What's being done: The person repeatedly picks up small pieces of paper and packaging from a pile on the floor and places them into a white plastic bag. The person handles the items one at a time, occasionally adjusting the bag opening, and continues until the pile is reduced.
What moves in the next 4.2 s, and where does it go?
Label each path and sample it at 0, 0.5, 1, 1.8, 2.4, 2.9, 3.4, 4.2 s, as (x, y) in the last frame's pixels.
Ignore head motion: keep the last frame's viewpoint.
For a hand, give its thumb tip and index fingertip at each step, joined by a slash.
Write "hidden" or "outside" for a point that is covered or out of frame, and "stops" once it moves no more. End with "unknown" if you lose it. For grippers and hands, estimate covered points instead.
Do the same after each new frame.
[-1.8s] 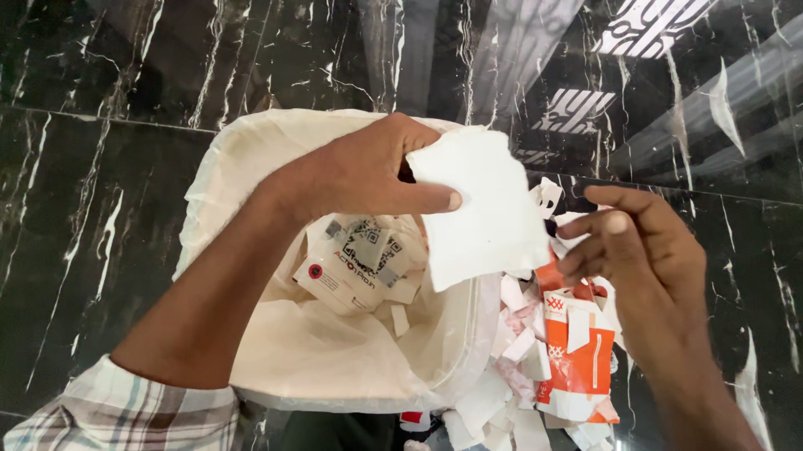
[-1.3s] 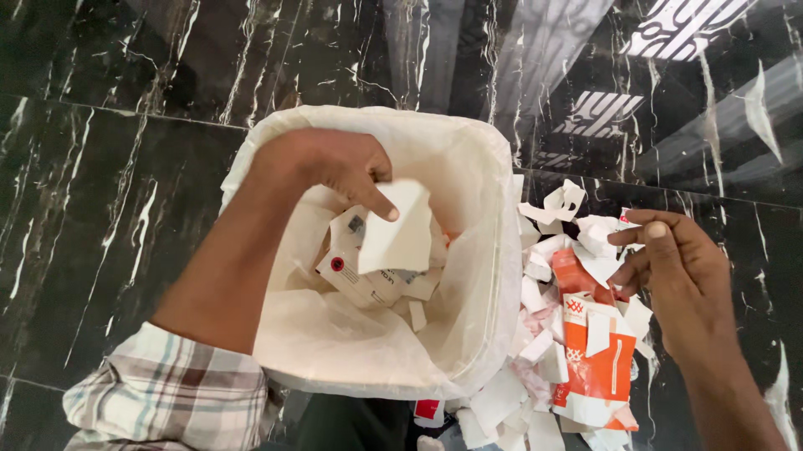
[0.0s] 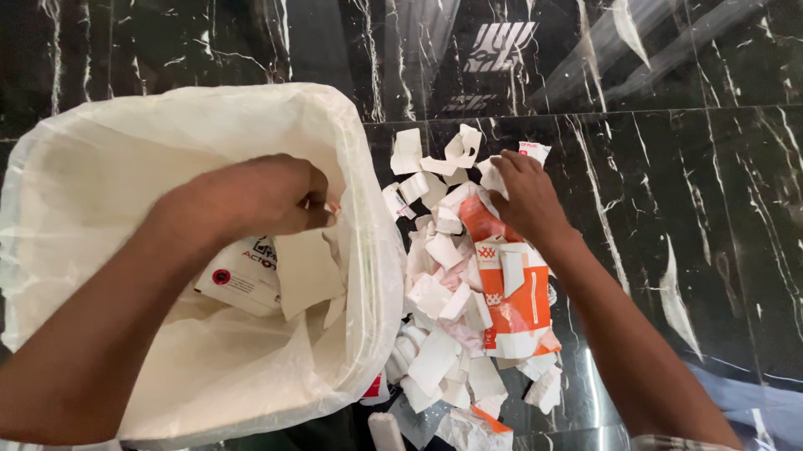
small white paper scrap: (492, 177) (535, 158) (344, 171) (285, 234) (327, 261) stops
left hand: (327, 221)/(316, 214) (328, 217)/(311, 203) (324, 221)/(339, 183) (288, 228)/(252, 221) (320, 265)/(305, 250) (309, 227)/(298, 205) (294, 236)/(289, 214) (288, 233)/(284, 214)
right hand: (492, 195)/(495, 161) (545, 158)/(542, 136) (363, 153)/(364, 135) (340, 234)/(320, 176) (341, 232)/(319, 191) (455, 178)/(454, 158) (408, 179)/(406, 147) (431, 189)/(420, 168)

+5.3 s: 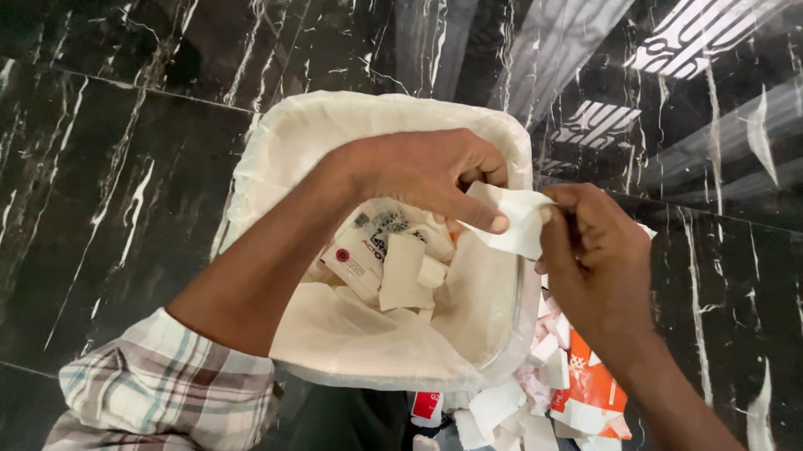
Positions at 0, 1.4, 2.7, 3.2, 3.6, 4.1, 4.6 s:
white bin lined with a plastic bag: (383, 241) (365, 223) (357, 216) (344, 215) stops
left hand: (501, 231)/(496, 216) (396, 258)/(382, 246) (397, 247)/(387, 224) (403, 266)/(390, 245) (408, 270)/(395, 251) (408, 264)/(389, 252) (404, 269)/(382, 256)
right hand: (548, 214)/(538, 204) (477, 224)/(508, 162) (473, 223)/(493, 177) (499, 237)/(499, 215) (480, 239)/(476, 230) (548, 256)/(545, 243) (496, 276)/(499, 267)

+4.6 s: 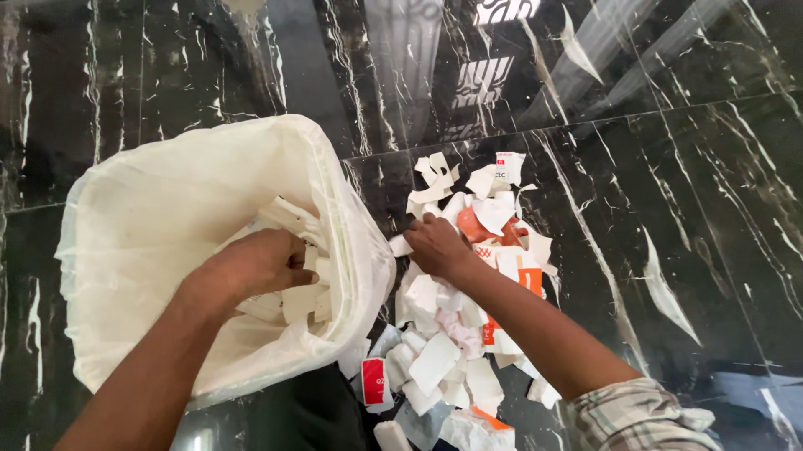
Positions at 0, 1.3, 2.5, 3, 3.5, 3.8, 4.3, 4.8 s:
small white paper scrap: hidden hidden (408, 227) (408, 227) (408, 227) (409, 232) (409, 241) (409, 248)
left hand: (312, 280)/(289, 277) (319, 289)/(299, 284) (283, 308)/(272, 312) (298, 292)/(275, 295) (284, 296)/(271, 298) (307, 290)/(288, 291) (325, 281)/(334, 260) (337, 292)/(337, 270)
right hand: (418, 252)/(417, 243) (400, 256)/(381, 238) (418, 230)/(413, 216) (387, 253)/(378, 222) (369, 269)/(357, 253) (401, 258)/(393, 251) (411, 247)/(412, 230) (417, 252)/(411, 234)

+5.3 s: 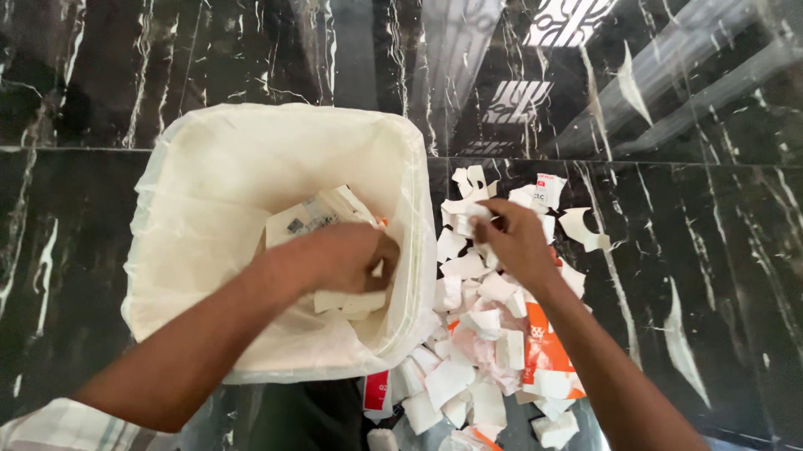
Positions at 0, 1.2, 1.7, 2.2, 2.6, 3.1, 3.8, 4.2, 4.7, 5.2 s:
notched white paper piece: (464, 266) (464, 266) (464, 266) hidden hidden hidden (436, 176) (368, 171) hidden hidden
left hand: (382, 290)/(386, 275) (344, 203)/(326, 185) (343, 230)/(327, 219) (346, 228)/(326, 223) (348, 213)/(327, 209) (349, 212)/(330, 212) (366, 168)/(382, 171) (359, 175)/(358, 178) (340, 132)/(338, 164) (332, 134)/(323, 196)
right hand: (474, 222)/(475, 212) (382, 244)/(375, 179) (475, 205)/(471, 189) (438, 249)/(434, 233) (439, 264)/(433, 244) (428, 259)/(425, 249) (468, 177)/(459, 172) (475, 175)/(459, 164) (545, 161)/(539, 152) (527, 234)/(540, 214)

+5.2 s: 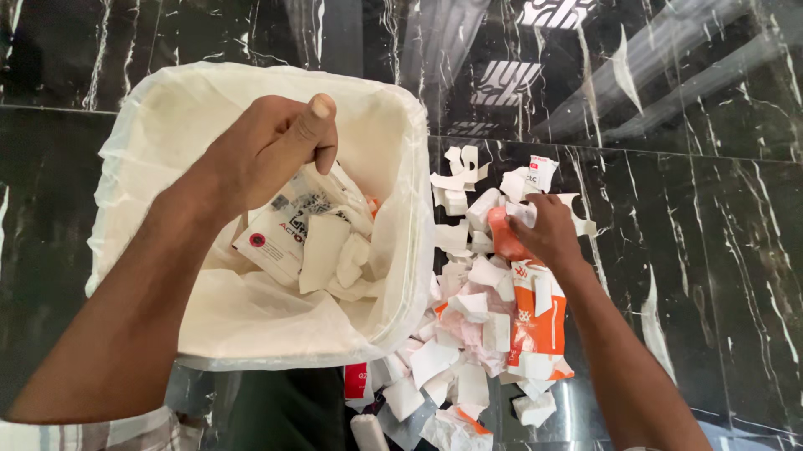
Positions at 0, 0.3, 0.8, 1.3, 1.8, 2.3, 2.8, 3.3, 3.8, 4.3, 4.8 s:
white cardboard piece with curved cutout: (578, 218) (578, 218) (578, 218) (578, 218) (578, 218) (551, 203) (570, 176) (484, 152) (368, 172) (327, 236) (327, 236)
reddish-orange wrapper: (507, 237) (507, 237) (507, 237) (507, 237) (484, 261) (499, 306) stops
white packet scrap with red logo: (541, 174) (541, 174) (541, 174) (541, 174) (517, 187) (513, 229) stops
left hand: (325, 106)/(311, 174) (322, 107)/(308, 178) (327, 122)/(307, 186) (329, 126)/(301, 190) (328, 132)/(299, 192) (334, 137)/(298, 195) (336, 141)/(300, 194) (360, 152)/(337, 203) (370, 172)/(374, 180) (328, 117)/(298, 143) (294, 149)/(299, 133)
right hand: (514, 218)/(528, 198) (462, 199)/(467, 179) (424, 213)/(429, 179) (442, 241)/(445, 228) (467, 216)/(488, 189) (540, 209)/(549, 189) (558, 193)/(566, 186) (478, 190)/(512, 76) (378, 208)/(448, 84) (436, 182)/(418, 172) (416, 211)/(394, 214)

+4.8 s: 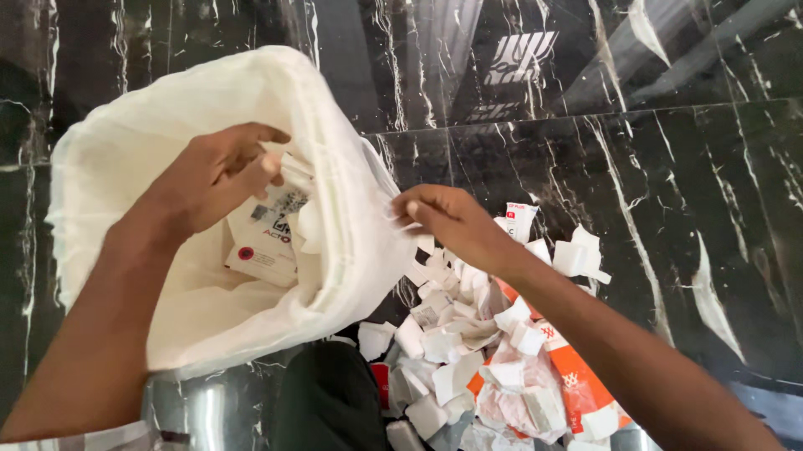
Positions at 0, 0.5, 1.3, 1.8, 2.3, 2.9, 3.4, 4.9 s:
torn white paper scrap: hidden hidden (452, 331) (452, 331) hidden hidden (521, 229) (279, 204)
left hand: (273, 161)/(282, 142) (276, 172)/(280, 165) (357, 199)/(336, 182) (361, 196)/(340, 184) (334, 197)/(335, 187) (333, 201)/(335, 190) (335, 181)/(330, 179) (284, 106)/(282, 135)
right hand: (414, 206)/(395, 211) (418, 276)/(410, 238) (446, 262)/(446, 240) (444, 261)/(450, 256) (362, 346)/(344, 331) (376, 354)/(362, 330) (522, 224)/(525, 207) (430, 347)/(414, 306)

